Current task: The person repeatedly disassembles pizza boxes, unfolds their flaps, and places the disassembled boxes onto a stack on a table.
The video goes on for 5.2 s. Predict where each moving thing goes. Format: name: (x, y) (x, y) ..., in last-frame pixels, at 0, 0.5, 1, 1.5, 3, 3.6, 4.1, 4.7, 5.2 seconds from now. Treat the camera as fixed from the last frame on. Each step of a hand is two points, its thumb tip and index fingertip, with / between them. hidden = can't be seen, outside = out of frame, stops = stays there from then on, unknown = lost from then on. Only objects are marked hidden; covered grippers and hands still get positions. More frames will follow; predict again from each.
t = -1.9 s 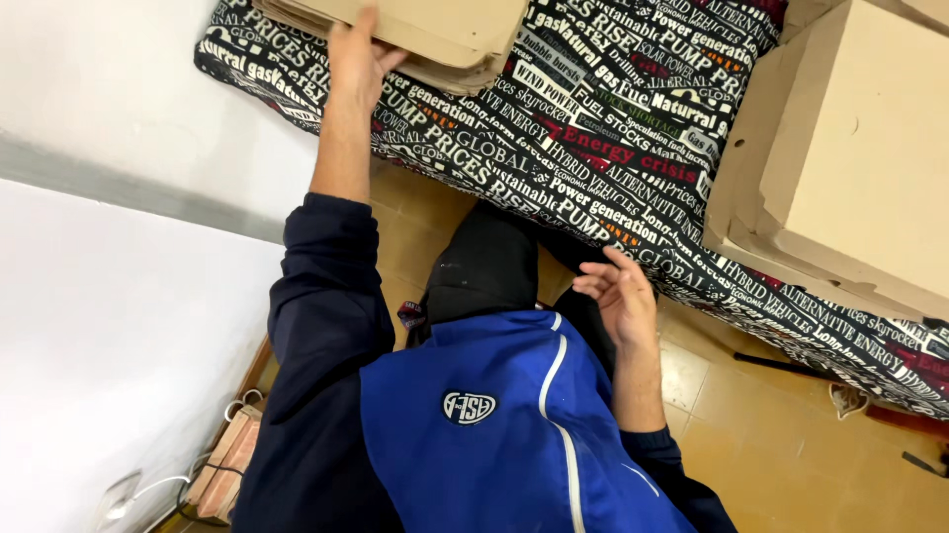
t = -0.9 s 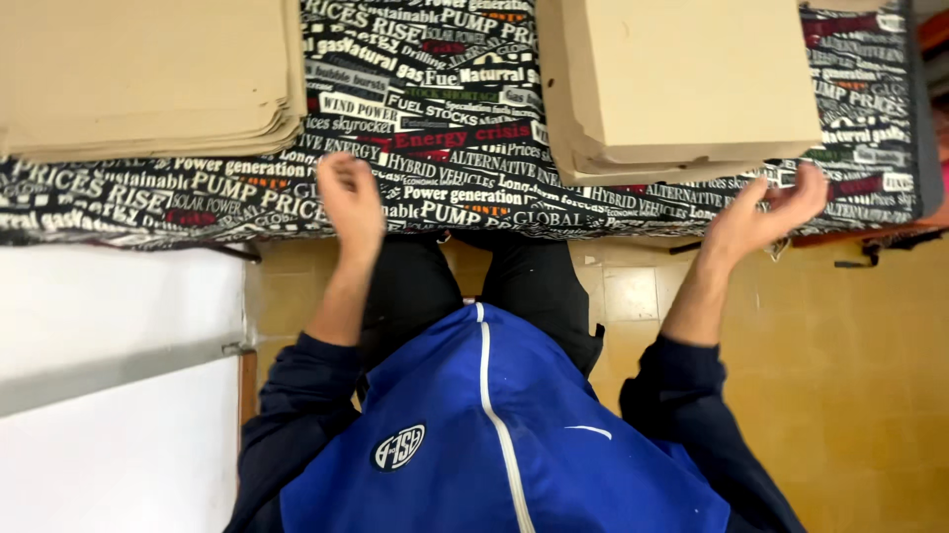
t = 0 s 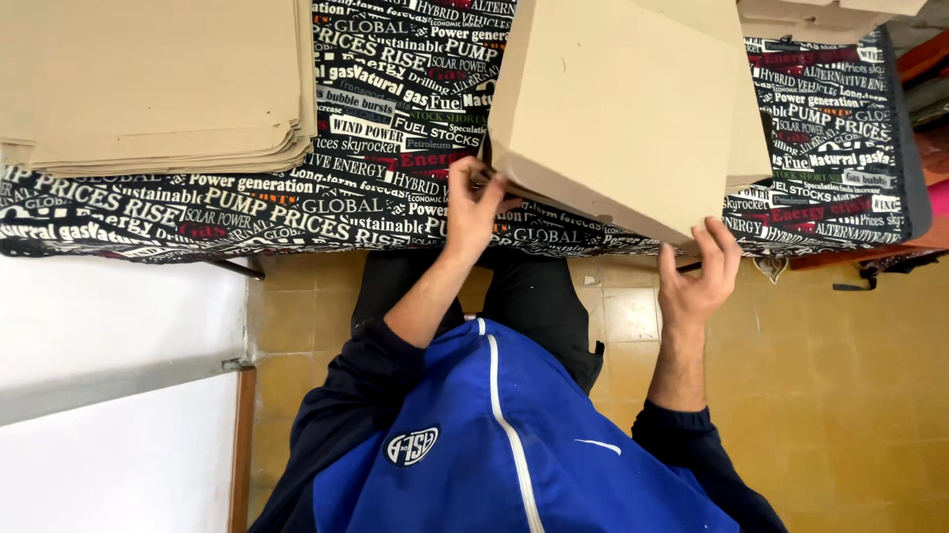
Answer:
cardboard pizza box lid: (623, 104) (458, 117) (207, 168) (340, 165) (374, 173) (376, 191) (401, 196) (399, 222) (392, 228)
cardboard pizza box base: (620, 126) (748, 93) (564, 68) (341, 174) (374, 182) (375, 198) (402, 202) (391, 229) (386, 234)
left hand: (499, 177)/(482, 162) (335, 204)/(315, 195) (83, 315)/(48, 318) (229, 261)/(208, 252) (262, 258)/(251, 242) (237, 196)/(248, 174) (219, 163)/(212, 150) (210, 211)/(204, 172) (174, 191)/(229, 197)
right hand: (668, 237)/(696, 225) (688, 232)/(733, 226) (543, 214)/(539, 208) (480, 246)/(476, 249) (495, 249)/(502, 234) (510, 260)/(522, 222) (549, 245)/(552, 203) (552, 244)/(550, 211) (556, 245)/(554, 216)

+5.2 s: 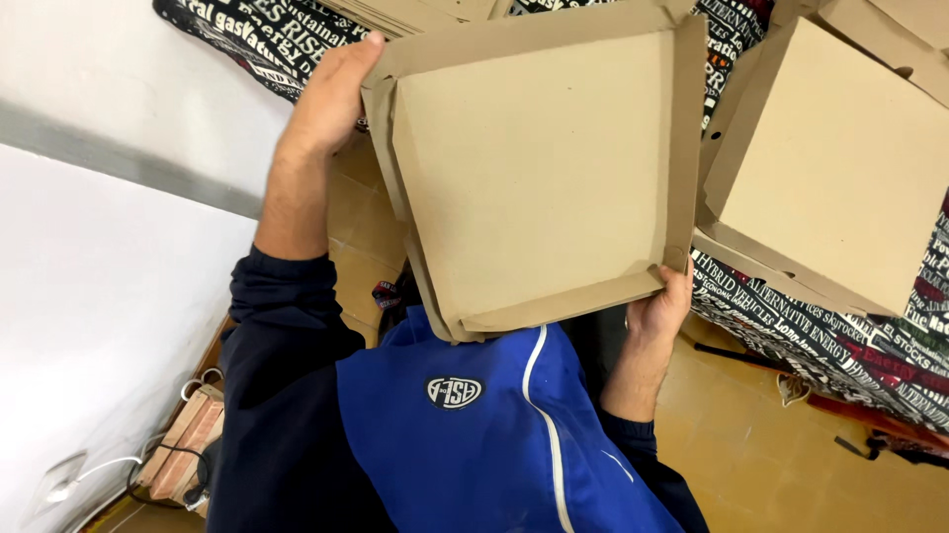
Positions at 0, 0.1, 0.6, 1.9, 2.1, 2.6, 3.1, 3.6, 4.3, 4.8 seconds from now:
cardboard pizza box lid: (537, 175) (532, 176) (517, 174) (503, 161) (509, 156) (625, 188) (606, 218) (588, 211) (584, 195) (531, 99)
cardboard pizza box base: (531, 178) (528, 179) (516, 177) (502, 163) (508, 159) (626, 182) (606, 208) (588, 206) (584, 195) (531, 102)
left hand: (378, 33)/(413, 66) (365, 26)/(410, 59) (391, 102)/(411, 84) (366, 93)/(380, 87) (366, 89)/(387, 73) (501, 145)/(535, 94) (539, 83)/(554, 114) (502, 143)/(501, 152) (494, 105)/(490, 118) outside/(371, 4)
right hand: (661, 270)/(674, 241) (663, 266)/(674, 238) (698, 249)/(671, 216) (656, 247)/(669, 230) (646, 250)/(674, 222) (809, 221)/(826, 219) (781, 219)/(793, 214) (763, 209)/(773, 198) (787, 233)/(766, 223) (683, 252)/(667, 241)

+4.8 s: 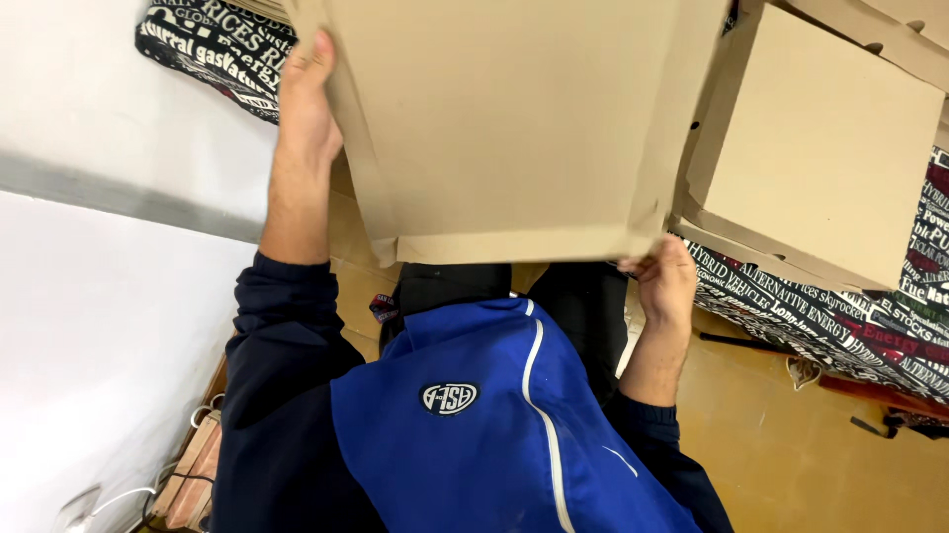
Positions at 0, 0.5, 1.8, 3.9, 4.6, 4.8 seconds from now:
cardboard pizza box lid: (504, 104) (381, 23) (370, 14) outside outside outside
cardboard pizza box base: (504, 107) (381, 28) (370, 18) (342, 2) outside outside
left hand: (319, 22)/(338, 25) outside outside (483, 20)/outside (538, 84)/(504, 35) (564, 126)/(537, 72)
right hand: (670, 243)/(654, 233) (654, 258)/(632, 253) (599, 265)/(583, 263) (563, 277)/(550, 276) (657, 280)/(645, 274) (740, 259)/(749, 252)

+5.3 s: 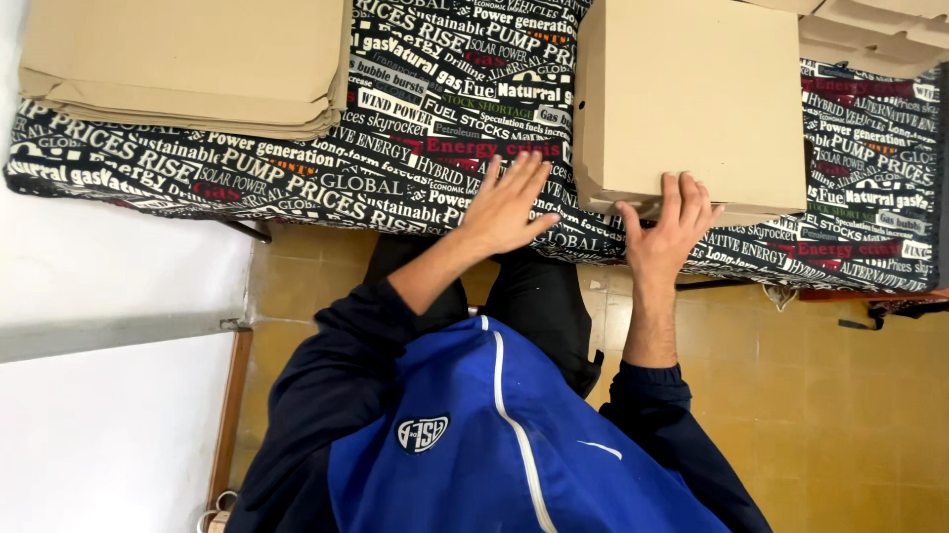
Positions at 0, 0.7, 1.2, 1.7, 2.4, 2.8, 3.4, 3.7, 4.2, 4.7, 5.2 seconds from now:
cardboard pizza box lid: (703, 98) (685, 88) (614, 115) (570, 132) (474, 169) (424, 169) (539, 128) (595, 120) (610, 138) (618, 124) (599, 146)
cardboard pizza box base: (694, 117) (681, 106) (614, 130) (570, 148) (660, 118) (765, 88) (640, 127) (616, 140) (613, 146) (609, 151) (622, 148)
left hand: (562, 216)/(548, 163) (579, 195)/(571, 155) (501, 207)/(489, 172) (463, 201)/(439, 189) (333, 220)/(321, 178) (210, 212)/(199, 170) (403, 137)/(400, 113) (472, 112)/(468, 90) (487, 113)/(483, 95) (484, 107)/(480, 85) (468, 126)/(468, 106)
right hand: (614, 201)/(667, 172) (699, 215)/(752, 189) (657, 249)/(681, 230) (627, 267)/(649, 253) (692, 275)/(718, 262) (701, 263)/(690, 257) (653, 263)/(638, 258) (667, 269)/(656, 250) (678, 275)/(654, 251) stops

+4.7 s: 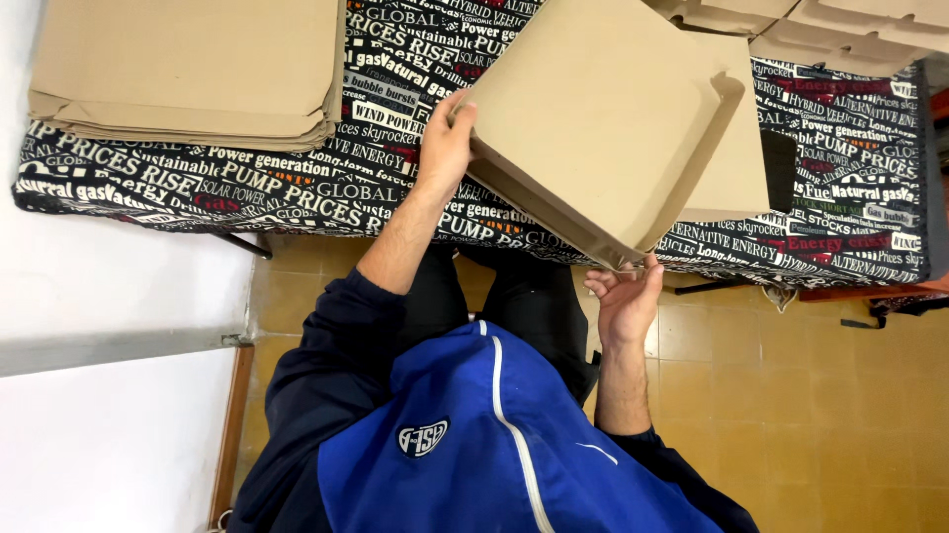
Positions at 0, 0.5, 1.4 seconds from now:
cardboard pizza box lid: (601, 121) (582, 142) (595, 128)
left hand: (471, 110)/(466, 90) (455, 128)/(455, 110) (474, 86)/(468, 64)
right hand: (661, 267)/(639, 244) (664, 266)/(643, 239) (628, 254)/(665, 236)

